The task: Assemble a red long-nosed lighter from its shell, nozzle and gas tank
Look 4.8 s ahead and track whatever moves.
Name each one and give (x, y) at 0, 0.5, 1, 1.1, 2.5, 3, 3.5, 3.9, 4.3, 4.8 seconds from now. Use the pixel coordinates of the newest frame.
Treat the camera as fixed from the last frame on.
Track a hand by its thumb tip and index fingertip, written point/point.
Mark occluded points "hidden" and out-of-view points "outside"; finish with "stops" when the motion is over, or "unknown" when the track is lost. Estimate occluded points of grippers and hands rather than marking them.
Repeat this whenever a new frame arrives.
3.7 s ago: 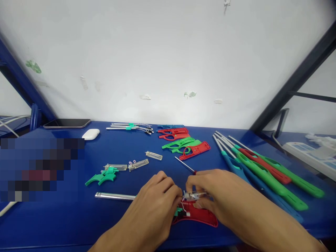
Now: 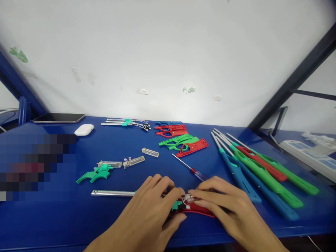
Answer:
red long-nosed lighter body with metal nozzle: (180, 205) (180, 206) (183, 206) (184, 206) (179, 204) (177, 204) (169, 203) stops
red lighter shell half: (194, 147) (194, 147) (194, 147) (194, 147) (194, 147) (194, 147) (188, 149) (198, 153) (179, 203) (180, 204)
left hand: (178, 211)/(183, 203) (178, 211)/(183, 204) (179, 210)/(185, 204) (180, 211)/(187, 204) (169, 222)/(178, 205) (169, 215)/(177, 202) (138, 202)/(158, 192) (133, 195)/(149, 175) (142, 195)/(156, 187) (142, 196)/(158, 189)
right hand: (200, 199)/(185, 192) (200, 202)/(185, 194) (199, 205)/(185, 195) (199, 205)/(185, 195) (195, 210)/(190, 210) (204, 190)/(194, 187) (193, 156)/(189, 149) (206, 163)/(189, 148) (188, 218)/(178, 186) (192, 213)/(183, 193)

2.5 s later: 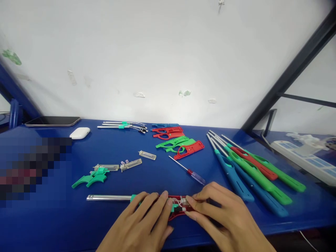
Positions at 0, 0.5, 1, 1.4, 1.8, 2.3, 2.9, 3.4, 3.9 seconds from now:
red long-nosed lighter body with metal nozzle: (176, 206) (174, 205) (166, 205) (166, 205) (162, 207) (164, 206) stops
red lighter shell half: (190, 149) (190, 149) (184, 151) (193, 155) (175, 204) (176, 205) (176, 206) stops
left hand: (166, 223)/(175, 207) (166, 217)/(174, 204) (135, 204)/(155, 194) (131, 198)/(147, 177) (139, 198)/(154, 190) (140, 198)/(156, 191) (136, 199)/(158, 192) (138, 198)/(156, 195) (142, 196)/(153, 188)
right hand: (191, 210)/(187, 211) (200, 191)/(191, 188) (190, 157)/(186, 151) (202, 164)/(186, 150) (184, 218)/(174, 187) (188, 213)/(180, 194) (188, 214)/(179, 196) (186, 209)/(178, 195) (185, 208)/(180, 201)

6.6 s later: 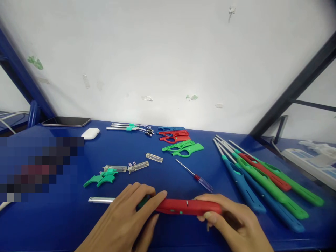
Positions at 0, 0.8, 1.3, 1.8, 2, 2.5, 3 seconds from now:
red long-nosed lighter body with metal nozzle: (172, 206) (163, 205) stops
small screwdriver with red and clear handle: (195, 176) (196, 178) (198, 179) stops
left hand: (147, 207)/(165, 194) (123, 168)/(127, 167) (124, 169)/(131, 169) (125, 170)/(129, 174) (123, 168)/(127, 174) (122, 171)/(123, 177) (110, 182)/(106, 191)
right hand: (203, 209)/(195, 202) (207, 189)/(199, 181) (211, 190)/(201, 184) (210, 191)/(201, 185) (212, 191)/(202, 184) stops

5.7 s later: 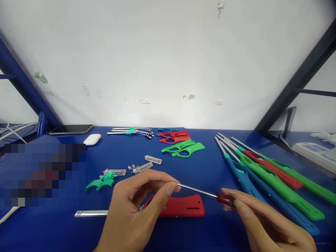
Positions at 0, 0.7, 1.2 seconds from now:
small screwdriver with red and clear handle: hidden (224, 197) (241, 200)
tiny metal screw: (178, 185) (182, 193) (197, 199)
left hand: (177, 180)/(178, 187) (177, 190)/(185, 198) (195, 197)/(201, 207)

